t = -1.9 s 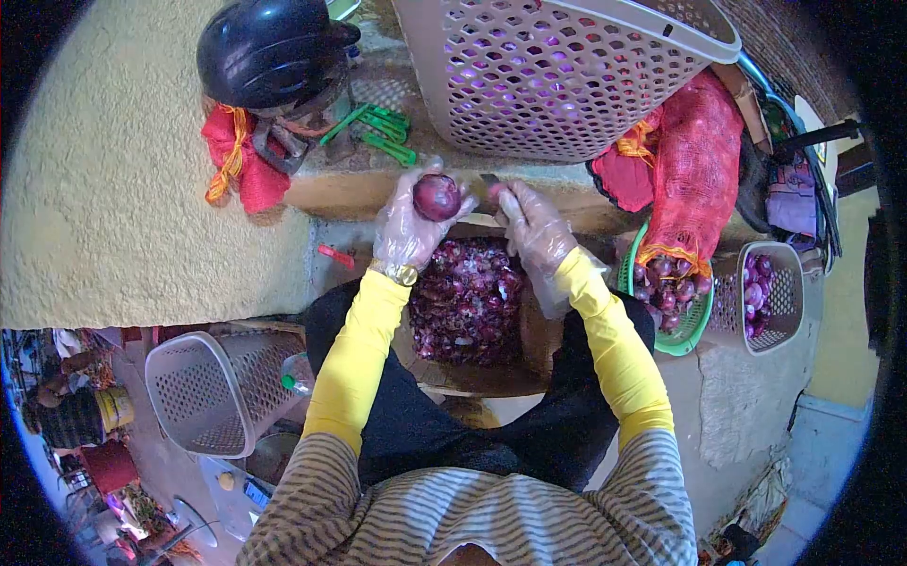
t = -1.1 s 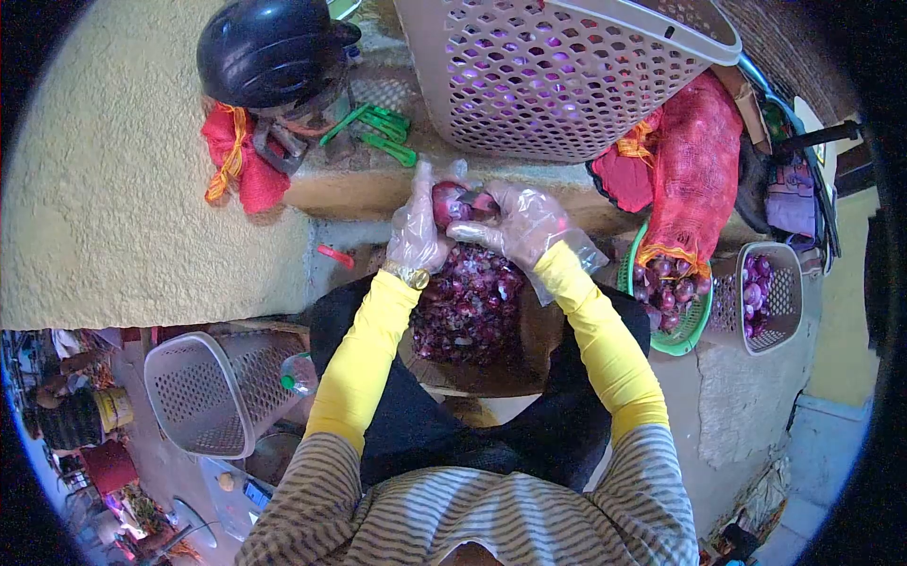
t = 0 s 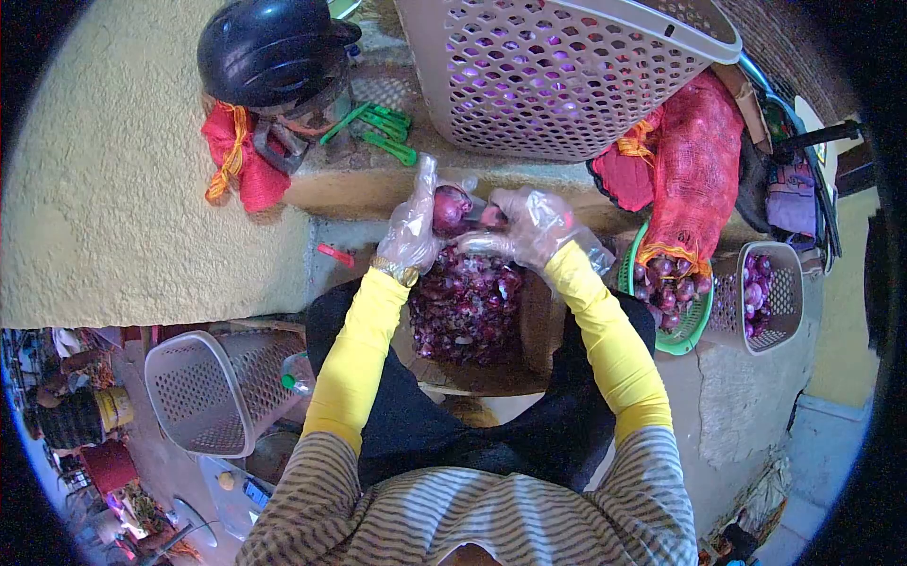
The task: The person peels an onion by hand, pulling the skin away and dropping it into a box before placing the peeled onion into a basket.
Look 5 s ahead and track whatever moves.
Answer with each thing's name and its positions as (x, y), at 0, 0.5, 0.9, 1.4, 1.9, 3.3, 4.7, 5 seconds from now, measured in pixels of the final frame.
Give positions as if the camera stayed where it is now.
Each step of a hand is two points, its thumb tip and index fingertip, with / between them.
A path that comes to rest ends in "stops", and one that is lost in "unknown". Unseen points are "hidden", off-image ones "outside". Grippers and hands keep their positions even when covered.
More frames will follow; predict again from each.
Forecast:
red onion: (451, 208) (459, 219) (459, 225) (454, 224) (440, 206) (453, 202) (440, 196) (444, 201)
small knife with pink handle: (489, 218) (488, 217) (491, 222) (488, 250) (486, 265) (490, 202) (482, 251) (488, 223)
left hand: (460, 217)/(429, 160) (462, 226)/(444, 174) (470, 241)/(458, 168) (461, 213)/(437, 179) (412, 176)/(448, 183) (423, 170)/(451, 167) (409, 169)/(432, 170) (430, 182)/(439, 168)
right hand: (466, 254)/(491, 224) (463, 247)/(489, 219) (464, 239)/(493, 228) (468, 269)/(500, 253) (470, 291)/(500, 270) (462, 226)/(493, 219) (472, 276)/(488, 251) (468, 264)/(489, 232)

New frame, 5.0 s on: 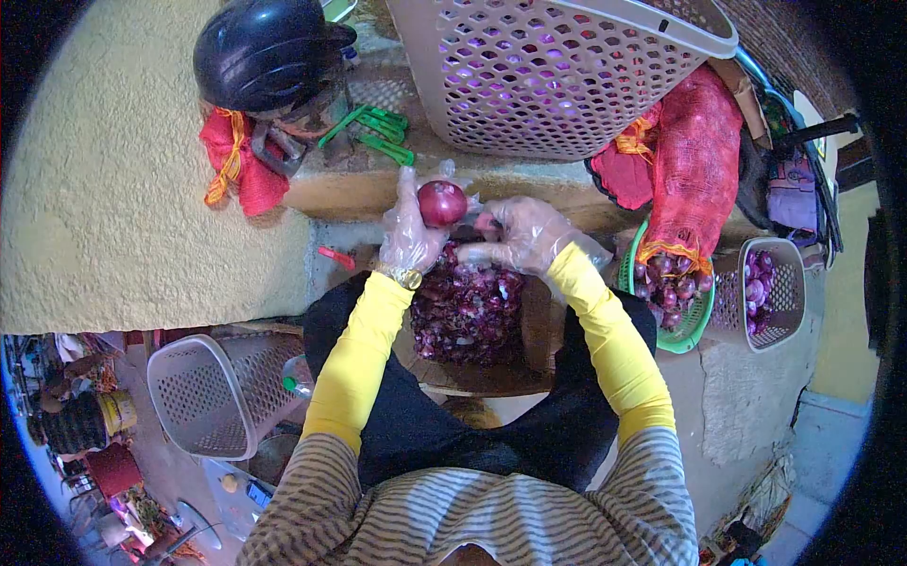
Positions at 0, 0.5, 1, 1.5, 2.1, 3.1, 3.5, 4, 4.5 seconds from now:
small knife with pink handle: (485, 224) (489, 201) (491, 204) (489, 208) (490, 208) (474, 269) (476, 268) (497, 233) (490, 195)
left hand: (425, 184)/(435, 169) (419, 170)/(459, 185) (421, 174)/(456, 181) (432, 178)/(448, 167) (440, 188)/(443, 174) (397, 182)/(442, 182) (394, 191)/(441, 183) (448, 199)/(438, 181) (428, 188)/(441, 182)
right hand: (465, 265)/(486, 233) (464, 245)/(493, 206) (467, 219)/(488, 217) (466, 226)/(489, 219) (468, 222)/(485, 217) (461, 288)/(483, 269) (464, 292)/(485, 271) (489, 262)/(506, 230) (458, 214)/(479, 202)

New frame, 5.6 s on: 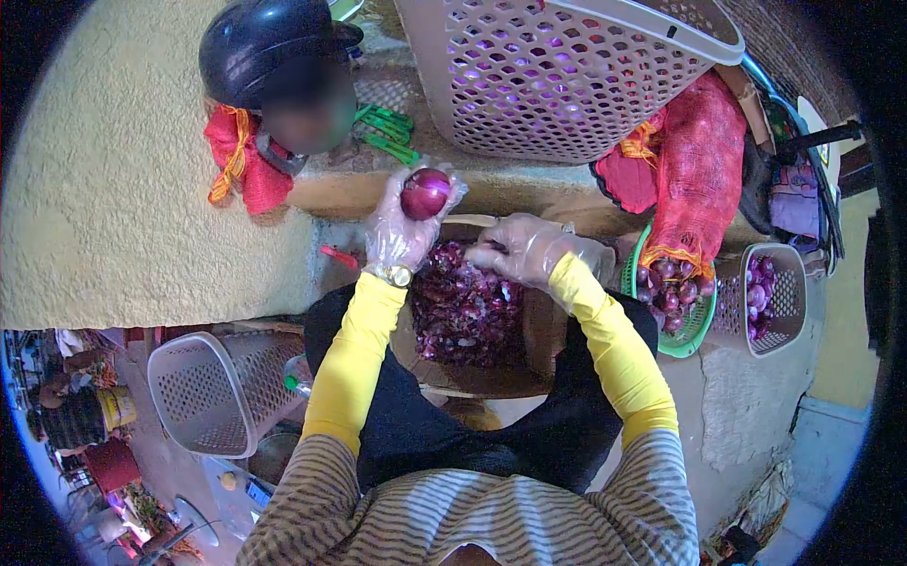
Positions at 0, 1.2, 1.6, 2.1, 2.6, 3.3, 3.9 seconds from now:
red onion: (425, 194) (459, 209) (453, 207) (459, 211) (460, 218) stops
small knife with pink handle: (490, 246) (487, 211) (492, 224) (490, 207) (489, 218) (492, 210) (492, 224)
left hand: (400, 170)/(421, 161) (459, 203)/(460, 170) (447, 182)/(452, 164) (454, 188)/(466, 170) (458, 195)/(468, 183) (447, 184)/(469, 181) (460, 202)/(473, 191)
right hand: (469, 267)/(485, 246) (465, 222)/(491, 219) (461, 241)/(491, 231) (466, 222)/(494, 214) (465, 229)/(490, 227) (468, 237)/(496, 211) (468, 235)/(490, 228)

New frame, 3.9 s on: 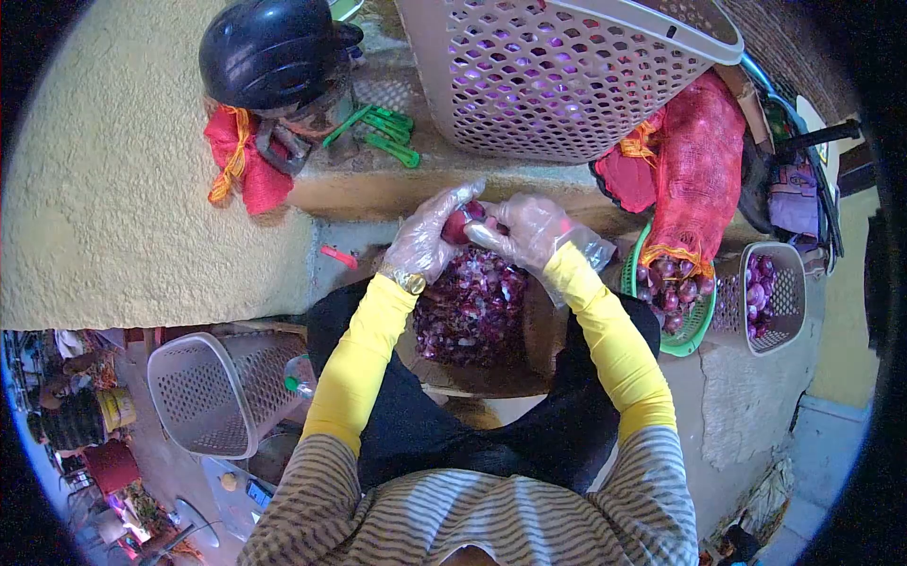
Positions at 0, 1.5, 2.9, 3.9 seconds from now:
red onion: (462, 222) (449, 203) stops
small knife with pink handle: (493, 224) (511, 221) (483, 205) (483, 209)
left hand: (462, 202)/(475, 190) (424, 171)/(451, 168) (423, 181)/(446, 177) (423, 173)/(451, 171)
right hand: (470, 234)/(491, 227) (486, 250)/(518, 227) (454, 221)/(485, 213) (460, 219)/(483, 218)

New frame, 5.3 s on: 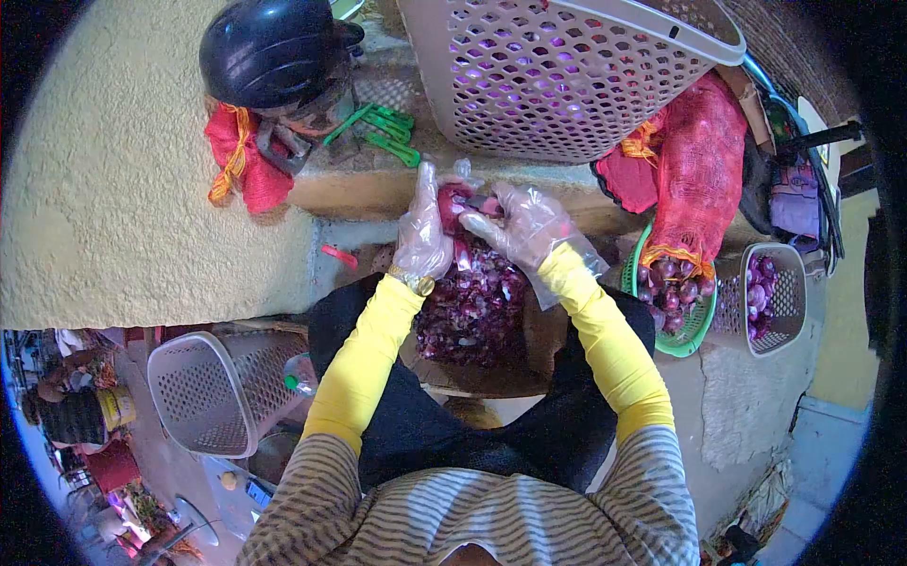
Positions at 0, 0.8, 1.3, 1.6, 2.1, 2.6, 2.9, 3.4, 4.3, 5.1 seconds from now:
small knife with pink handle: (488, 204) (487, 211) (489, 212) (487, 205) (486, 209) (480, 238) (487, 203) (485, 208) (474, 260) (487, 245)
left hand: (441, 185)/(441, 172) (422, 169)/(460, 181) (414, 167)/(454, 177) (418, 170)/(456, 180) (421, 172)/(455, 179) (424, 172)/(443, 170) (422, 178)/(449, 179) (431, 178)/(446, 167) (424, 181)/(458, 183) (414, 182)/(447, 177)
right hand: (463, 223)/(493, 211) (466, 219)/(487, 223) (463, 232)/(493, 224) (460, 225)/(494, 218) (463, 218)/(487, 222) (460, 254)/(484, 243) (459, 224)/(491, 216) (461, 220)/(484, 223) (458, 278)/(485, 264) (471, 279)/(498, 251)

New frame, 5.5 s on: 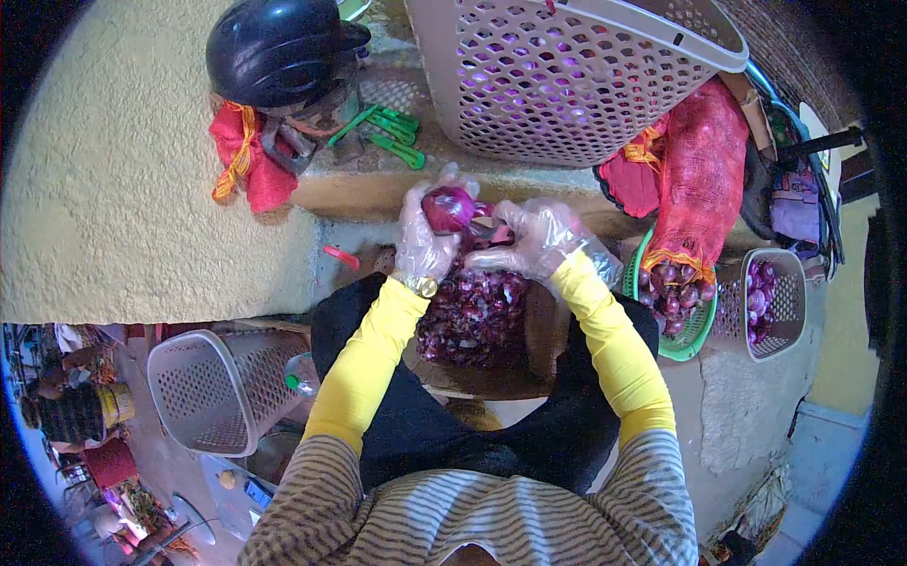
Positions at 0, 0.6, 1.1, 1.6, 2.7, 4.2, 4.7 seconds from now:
small knife with pink handle: (497, 231) (490, 215) (494, 209) (485, 206) (481, 247) (485, 210) (481, 226)
left hand: (422, 182)/(448, 170) (421, 181)/(451, 169) (417, 180)/(461, 169) (407, 181)/(446, 166) (403, 181)/(455, 182) (398, 184)/(450, 172) (395, 179)/(446, 166)
right hand: (474, 261)/(504, 229) (461, 243)/(496, 213) (464, 233)/(494, 201) (454, 226)/(486, 204) (465, 262)/(492, 249) (454, 227)/(486, 202) (456, 238)/(485, 231)

